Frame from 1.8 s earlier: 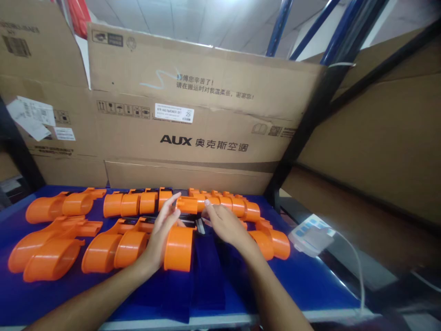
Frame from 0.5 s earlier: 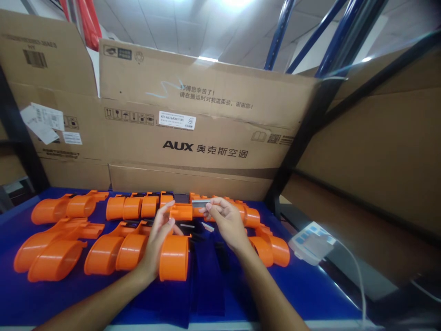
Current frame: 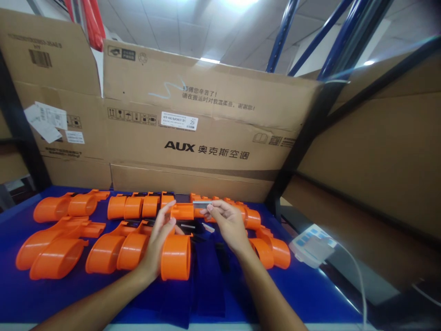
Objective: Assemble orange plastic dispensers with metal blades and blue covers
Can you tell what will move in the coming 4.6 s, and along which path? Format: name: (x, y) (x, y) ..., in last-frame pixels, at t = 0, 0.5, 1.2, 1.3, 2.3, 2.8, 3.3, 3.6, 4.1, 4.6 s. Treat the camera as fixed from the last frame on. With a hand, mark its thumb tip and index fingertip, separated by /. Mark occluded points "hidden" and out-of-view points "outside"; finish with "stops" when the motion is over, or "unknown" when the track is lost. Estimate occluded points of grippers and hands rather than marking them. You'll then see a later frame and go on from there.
metal blade: (203, 205) (199, 203) (192, 207) (191, 208) (186, 206) stops
black plastic clip: hidden hidden hidden hidden hidden (197, 217) (201, 207) (189, 210) stops
right hand: (208, 204)/(206, 207) (205, 206)/(202, 210) (199, 214)/(197, 224) (199, 216)/(197, 226) (197, 224)/(189, 224) (200, 218)/(198, 216) (208, 206)/(209, 202) (199, 213)/(198, 207) (200, 210)/(196, 205) (197, 212)/(195, 228)

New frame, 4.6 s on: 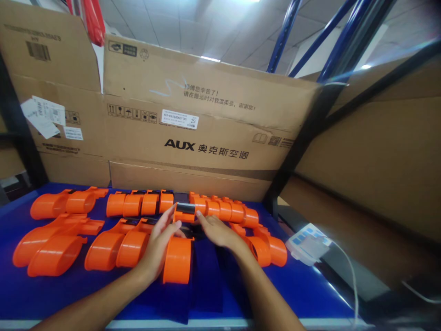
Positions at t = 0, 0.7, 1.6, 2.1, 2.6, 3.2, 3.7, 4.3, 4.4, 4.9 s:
orange plastic tape dispenser: (178, 251) (178, 251) (179, 251) (180, 259) (180, 260) (179, 260) (180, 260) (180, 270) (180, 275) (180, 269)
black plastic clip: (185, 210) (185, 210) (185, 210) (180, 215) (179, 214) (180, 215) (179, 215) (184, 219) (185, 220) hidden
blue plastic cover: hidden (197, 221) (197, 220) (195, 214) (193, 218) (192, 221) (192, 221) (195, 222) (196, 225) (189, 226)
left hand: (181, 219)/(177, 205) (181, 219)/(176, 205) (181, 220)/(177, 205) (186, 221)/(176, 204) (185, 219)/(180, 208) (185, 221)/(181, 208) (186, 220)/(181, 208) (189, 225)/(184, 207) (191, 228)/(187, 208) (191, 226)/(193, 213)
right hand: (197, 210)/(193, 227) (199, 209)/(199, 232) (195, 213)/(200, 230) (195, 213)/(199, 210) (194, 220)/(197, 225) (191, 224)/(198, 229) (190, 225)/(197, 231) (200, 210)/(194, 200) (197, 213)/(189, 204) (191, 216)/(196, 215)

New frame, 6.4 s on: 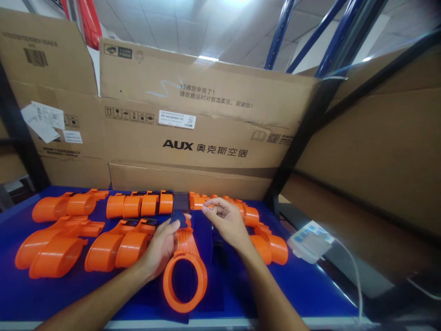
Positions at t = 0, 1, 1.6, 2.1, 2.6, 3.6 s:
orange plastic tape dispenser: (185, 268) (194, 232) (192, 231) (177, 223) (175, 223) (186, 224)
blue plastic cover: (178, 219) (193, 215) (196, 218) (190, 223) (189, 224) (202, 198)
left hand: (181, 220)/(190, 215) (180, 223)/(173, 205) (179, 224)/(171, 204) (180, 219)/(170, 203) (178, 219)/(168, 207) (187, 245)/(190, 221)
right hand: (202, 206)/(205, 207) (195, 221)/(190, 207) (192, 225)/(192, 205) (188, 236)/(190, 207) (188, 237)/(189, 207) (207, 210)/(192, 210)

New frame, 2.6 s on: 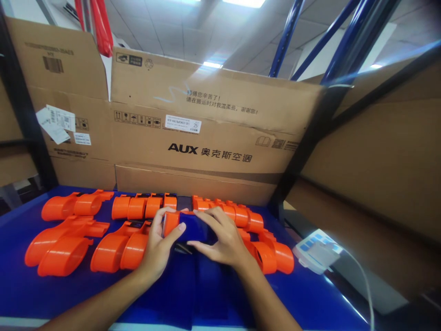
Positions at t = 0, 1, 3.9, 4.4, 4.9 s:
orange plastic tape dispenser: (179, 227) (191, 228) hidden hidden hidden
blue plastic cover: (193, 228) (207, 202) hidden hidden hidden
left hand: (183, 223)/(172, 210) (191, 250)/(195, 226) (151, 295)/(155, 251) (89, 200)/(102, 187) unknown
right hand: (192, 242)/(194, 211) (212, 214)/(196, 214) (229, 211)/(204, 220) (231, 211)/(203, 221) (226, 210)/(203, 221)

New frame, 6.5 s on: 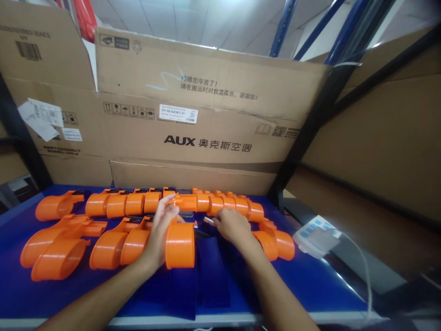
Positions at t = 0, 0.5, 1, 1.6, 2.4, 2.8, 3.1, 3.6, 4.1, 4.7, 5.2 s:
metal blade: (209, 222) (209, 222) (209, 222) (209, 223) (211, 227) (212, 221) (206, 204) (202, 203) (203, 202) (199, 199) (196, 197)
right hand: (215, 216)/(219, 219) (206, 218)/(217, 221) (208, 220)/(218, 222) (213, 225)/(215, 224) (214, 230)/(214, 228) (215, 224)/(216, 224) (210, 207)/(214, 211) (208, 201)/(209, 199) (208, 201)/(208, 198) (203, 202)/(204, 199) (206, 202)/(201, 197)

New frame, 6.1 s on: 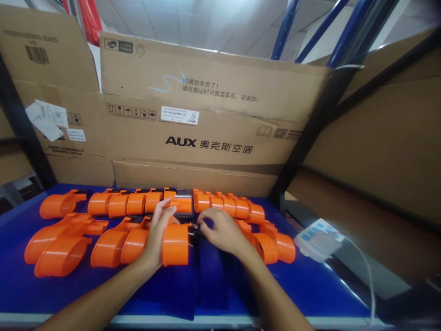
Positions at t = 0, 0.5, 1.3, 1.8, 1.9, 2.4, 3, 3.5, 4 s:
orange plastic tape dispenser: (176, 237) (177, 239) (185, 245) (188, 250) stops
metal blade: (183, 198) (185, 199) (185, 201) stops
black plastic clip: (195, 231) (197, 234) (201, 207) (193, 210) (192, 210) (189, 209) stops
blue plastic cover: hidden hidden hidden hidden hidden hidden (207, 223) (210, 221) (207, 211)
left hand: (174, 206)/(172, 200) (176, 208)/(173, 200) (182, 213)/(178, 201) (187, 220)/(183, 203) (188, 221)/(183, 204) (189, 217)/(186, 205) stops
right hand: (202, 222)/(198, 224) (202, 234)/(205, 241) (204, 211)/(199, 203) (199, 215)/(191, 205) (199, 215)/(191, 205) (204, 209)/(198, 201) (208, 227)/(213, 230) (215, 221)/(214, 222) (205, 205)/(209, 204)

